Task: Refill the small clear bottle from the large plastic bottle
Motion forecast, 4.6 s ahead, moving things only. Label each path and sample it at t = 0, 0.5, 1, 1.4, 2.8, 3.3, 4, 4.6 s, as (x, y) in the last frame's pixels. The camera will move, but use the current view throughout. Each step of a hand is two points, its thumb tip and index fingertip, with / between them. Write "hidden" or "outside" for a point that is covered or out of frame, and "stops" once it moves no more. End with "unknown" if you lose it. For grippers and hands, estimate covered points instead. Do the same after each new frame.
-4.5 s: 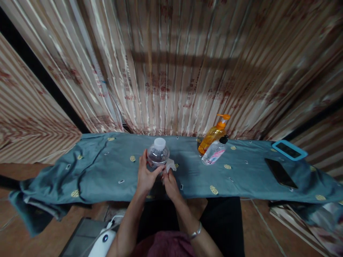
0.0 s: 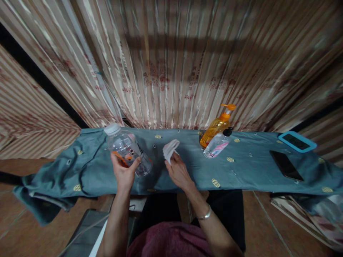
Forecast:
large clear plastic bottle with white cap: (129, 151) (142, 148) (135, 146) (125, 144) hidden (125, 144) stops
white wipe: (170, 149) (161, 160) (161, 169) (153, 169) (171, 150) (202, 162) (190, 169) (151, 174)
left hand: (141, 156)/(122, 147) (154, 155)/(130, 144) (145, 154)/(122, 142) (138, 152)/(112, 142) unknown
right hand: (163, 164)/(163, 156) (159, 175)/(156, 167) (174, 182)/(169, 175) (154, 175)/(154, 163) (162, 157)/(163, 150) (202, 170)/(201, 162) (194, 176)/(190, 168) (153, 181)/(149, 172)

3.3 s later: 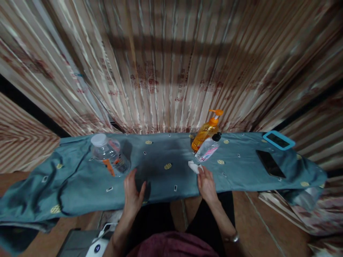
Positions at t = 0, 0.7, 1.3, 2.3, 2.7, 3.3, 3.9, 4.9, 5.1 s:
white wipe: (194, 167) (182, 175) (142, 184) (145, 175) (154, 182) (156, 180) stops
black smartphone: (270, 163) (270, 163) (270, 163) (270, 163) (270, 163) (270, 163) (268, 161) (202, 191) (177, 203)
left hand: (143, 181)/(136, 170) (143, 180)/(144, 171) (143, 214)/(146, 201) (135, 181)/(133, 167) (135, 182)/(133, 168) (136, 179)/(136, 166) (136, 178)/(136, 165) (160, 202)/(161, 191) (178, 218)/(178, 201)
right hand: (194, 175)/(193, 168) (187, 183)/(182, 175) (144, 192)/(140, 183) (146, 183)/(143, 175) (160, 174)/(157, 170) (230, 178)/(232, 174) (263, 166)/(274, 166) unknown

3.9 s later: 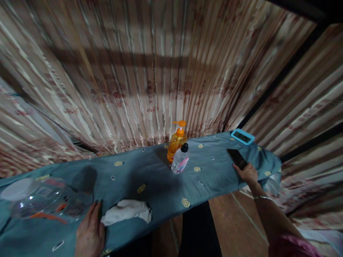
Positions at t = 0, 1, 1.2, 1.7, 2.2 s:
black smartphone: (237, 159) (176, 220) (140, 256) outside outside
left hand: (101, 218)/(99, 200) (126, 250)/(131, 229) outside/(151, 238) outside/(137, 237) (113, 252)/(147, 236)

